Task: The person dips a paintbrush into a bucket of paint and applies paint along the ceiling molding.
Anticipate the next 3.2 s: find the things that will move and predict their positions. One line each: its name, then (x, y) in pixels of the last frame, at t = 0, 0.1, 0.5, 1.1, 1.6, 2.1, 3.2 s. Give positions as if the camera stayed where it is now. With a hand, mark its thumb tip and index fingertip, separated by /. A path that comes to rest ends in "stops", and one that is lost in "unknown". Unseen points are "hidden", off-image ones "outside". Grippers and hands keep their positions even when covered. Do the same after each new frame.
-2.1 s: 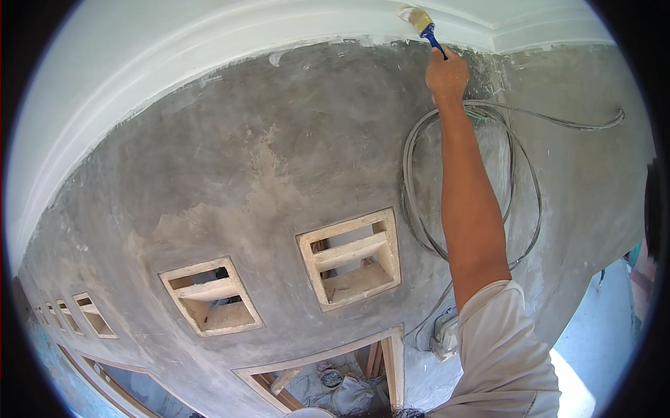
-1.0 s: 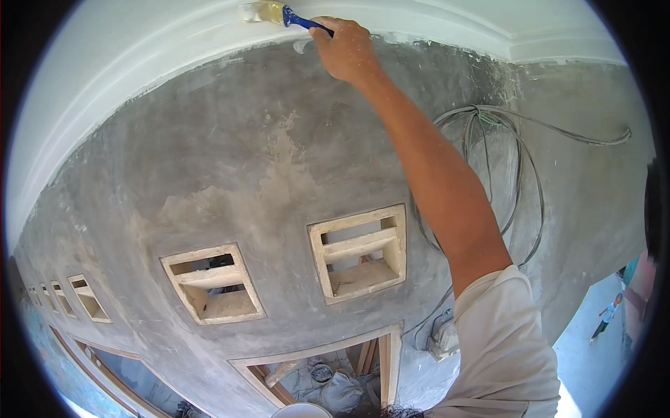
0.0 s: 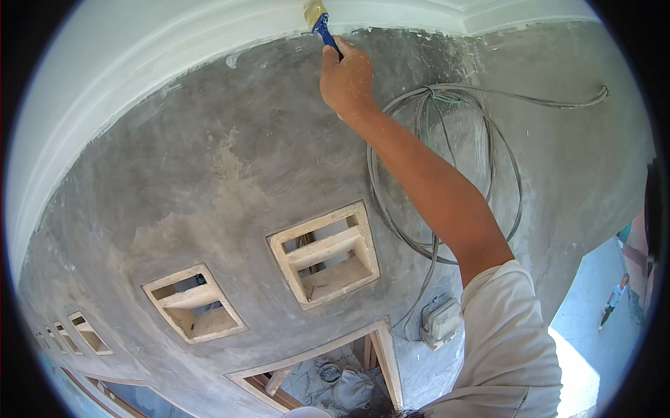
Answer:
blue-handled paintbrush: (320, 23) (283, 63) outside outside (333, 417) (339, 417) (320, 278)
white paint bucket: (308, 414) outside outside outside outside outside hidden
right hand: (328, 49)/(333, 46) (309, 96)/(306, 86) (344, 417)/(336, 411) outside (350, 415)/(344, 410) (360, 409)/(351, 409) (349, 307)/(326, 290)

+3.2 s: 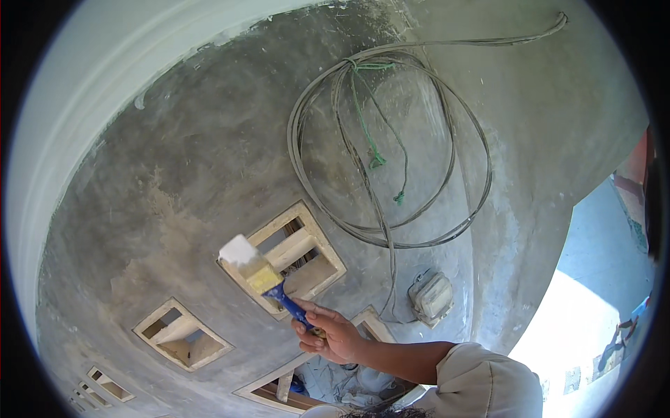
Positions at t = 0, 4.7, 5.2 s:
blue-handled paintbrush: (274, 289) (320, 0) (194, 31)
right hand: (309, 314)/(286, 300) (312, 26)/(313, 17) (174, 60)/(192, 49)

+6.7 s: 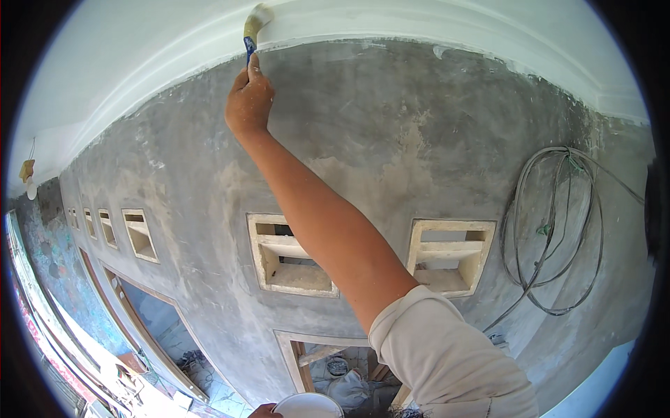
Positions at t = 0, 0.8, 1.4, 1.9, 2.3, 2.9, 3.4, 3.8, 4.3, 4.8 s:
blue-handled paintbrush: (250, 43) (338, 340) (310, 417) (334, 410) (348, 411) (339, 410) (340, 412) (339, 376) (223, 92) (255, 22)
white paint bucket: (308, 408) outside outside outside outside outside outside (315, 416) (311, 411) (309, 408)
right hand: (245, 69)/(257, 57) (378, 332)/(361, 318) (320, 415)/(322, 414) (352, 399)/(356, 402) (365, 403)/(371, 409) (363, 411)/(356, 402) (363, 411)/(353, 405) (362, 379)/(352, 370) (255, 106)/(256, 92) (277, 28)/(287, 20)

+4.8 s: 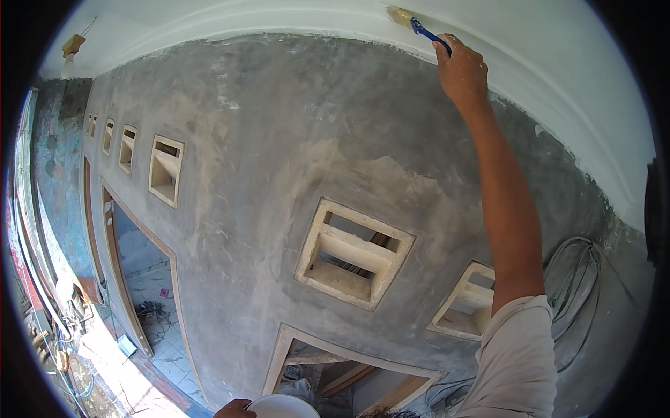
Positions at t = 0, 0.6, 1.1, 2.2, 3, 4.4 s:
blue-handled paintbrush: (416, 25) (449, 71) (388, 20) (370, 28) (532, 98) (601, 180)
left hand: (256, 414)/(257, 408) (256, 414)/(263, 407) (251, 414)/(254, 407) outside/(253, 410) (248, 417)/(250, 412) (242, 412)/(246, 405)
right hand: (435, 43)/(442, 40) (471, 104)/(474, 86) (413, 50)/(406, 33) (342, 48)/(366, 41) (532, 129)/(533, 117) (587, 193)/(592, 188)

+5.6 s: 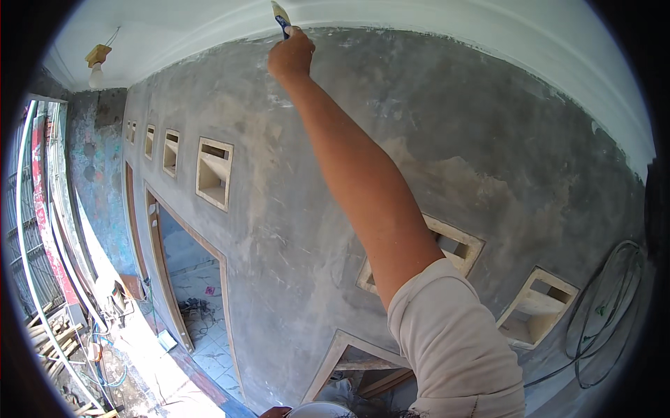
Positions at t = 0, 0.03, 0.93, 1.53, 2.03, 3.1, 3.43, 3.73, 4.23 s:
blue-handled paintbrush: (284, 22) (283, 18) (422, 29) (340, 4) (492, 34) (611, 117) (633, 154) (490, 53) (646, 179)
white paint bucket: (318, 412) (319, 412) (333, 416) (327, 416) outside (328, 412) (326, 410) stops
left hand: outside/(291, 409) outside/(292, 409) outside/(306, 414) outside/(300, 408) outside/(304, 414) outside/(297, 411) (292, 417)/(298, 408) (292, 416)/(297, 409) (287, 415)/(292, 407)
right hand: (280, 45)/(292, 31) (280, 43)/(291, 29) (453, 52)/(456, 39) (354, 16)/(349, 6) (509, 65)/(511, 54) (616, 148)/(619, 139) (625, 173)/(630, 170) (491, 94)/(496, 82) (639, 194)/(642, 191)

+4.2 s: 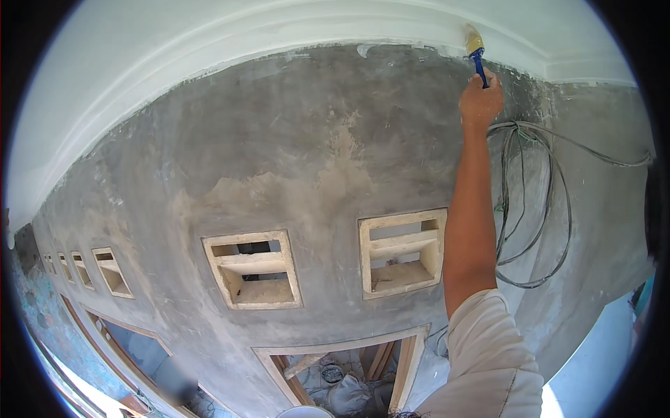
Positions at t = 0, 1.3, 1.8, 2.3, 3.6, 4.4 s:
blue-handled paintbrush: (476, 53) outside outside outside hidden (327, 307)
white paint bucket: (305, 413) outside outside outside (307, 409) (303, 412)
right hand: (474, 73)/(478, 67) outside outside (345, 416)/(341, 415) (362, 416)/(353, 411) (350, 316)/(343, 304)

